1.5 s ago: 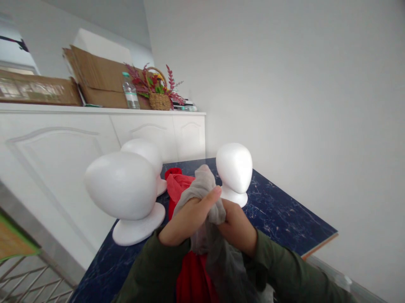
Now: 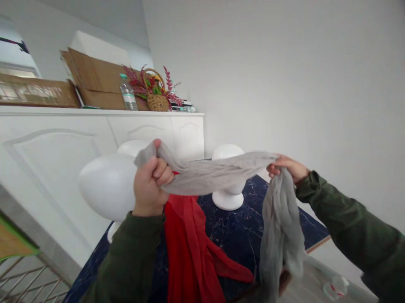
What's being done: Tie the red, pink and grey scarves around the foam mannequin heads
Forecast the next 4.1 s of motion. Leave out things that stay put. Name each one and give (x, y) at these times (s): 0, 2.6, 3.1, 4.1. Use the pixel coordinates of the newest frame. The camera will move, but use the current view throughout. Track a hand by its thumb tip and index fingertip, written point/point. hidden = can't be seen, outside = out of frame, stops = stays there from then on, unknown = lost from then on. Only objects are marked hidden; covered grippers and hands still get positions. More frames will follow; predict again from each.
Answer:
grey scarf: (253, 168) (237, 227) (232, 228) (223, 213)
white foam mannequin head: (228, 173) (228, 173) (214, 171) (218, 168)
right hand: (271, 163)/(270, 167) (233, 212)/(236, 212) (229, 210)/(233, 207) (233, 197)/(232, 197)

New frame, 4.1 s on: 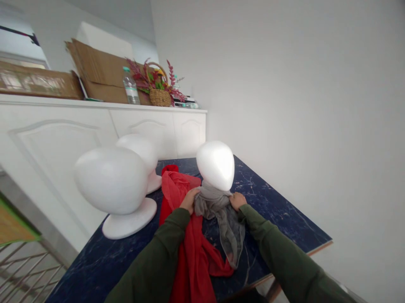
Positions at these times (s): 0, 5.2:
grey scarf: (219, 212) (240, 177)
pink scarf: (193, 231) (268, 218)
white foam mannequin head: (115, 186) (206, 195)
left hand: (201, 191)/(203, 188) (216, 229)/(200, 207)
right hand: (230, 196)/(229, 196) (273, 208)/(258, 205)

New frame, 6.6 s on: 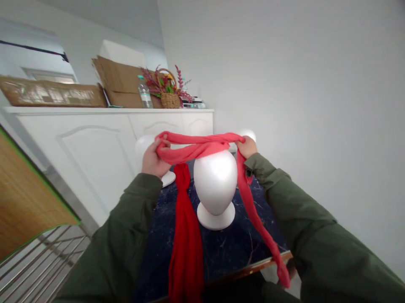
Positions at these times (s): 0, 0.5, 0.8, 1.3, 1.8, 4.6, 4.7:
pink scarf: (218, 143) (243, 214) (239, 221) (227, 236) (214, 234) hidden (255, 174)
white foam mannequin head: (215, 185) (215, 185) (215, 185) (215, 185) (215, 185) hidden (261, 154)
left hand: (160, 143)/(170, 138) (183, 195)/(191, 203) (207, 230)/(216, 229) (201, 210)/(207, 212) (208, 216)/(216, 216) (221, 212)/(224, 203) (221, 213)/(224, 203)
right hand: (235, 143)/(236, 145) (232, 193)/(233, 193) (234, 209)/(236, 206) (232, 220)/(238, 223) (225, 225)/(223, 216) unknown

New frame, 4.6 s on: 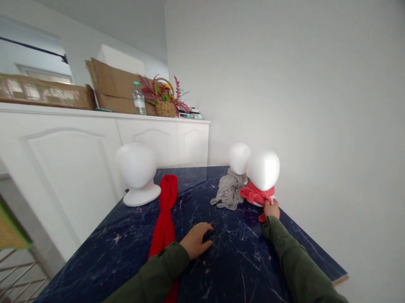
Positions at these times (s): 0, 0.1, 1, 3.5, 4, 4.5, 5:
red scarf: (165, 226) (165, 226) hidden (236, 297) (210, 300) (229, 222) (218, 267)

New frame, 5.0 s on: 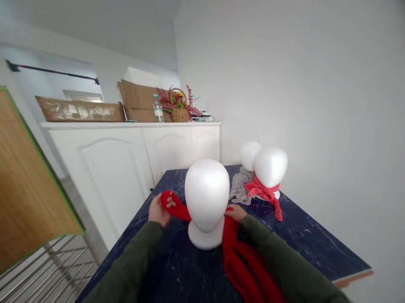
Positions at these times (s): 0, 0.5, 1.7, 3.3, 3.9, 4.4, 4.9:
red scarf: (235, 248) (231, 250) (209, 244) (270, 244) (294, 244) (290, 234) (290, 234)
white foam mannequin head: (207, 199) (207, 199) (207, 199) (282, 192) (308, 194) (301, 193) (301, 193)
left hand: (166, 194)/(174, 196) (200, 245)/(206, 241) (210, 245)/(215, 234) (259, 237)/(257, 217) (248, 240)/(250, 226) (206, 224)/(214, 221) (209, 227)/(212, 229)
right hand: (227, 204)/(226, 205) (231, 228)/(232, 221) (202, 258)/(211, 234) (298, 225)/(293, 217) (318, 233)/(322, 229) (213, 242)/(212, 245) (197, 226)/(196, 244)

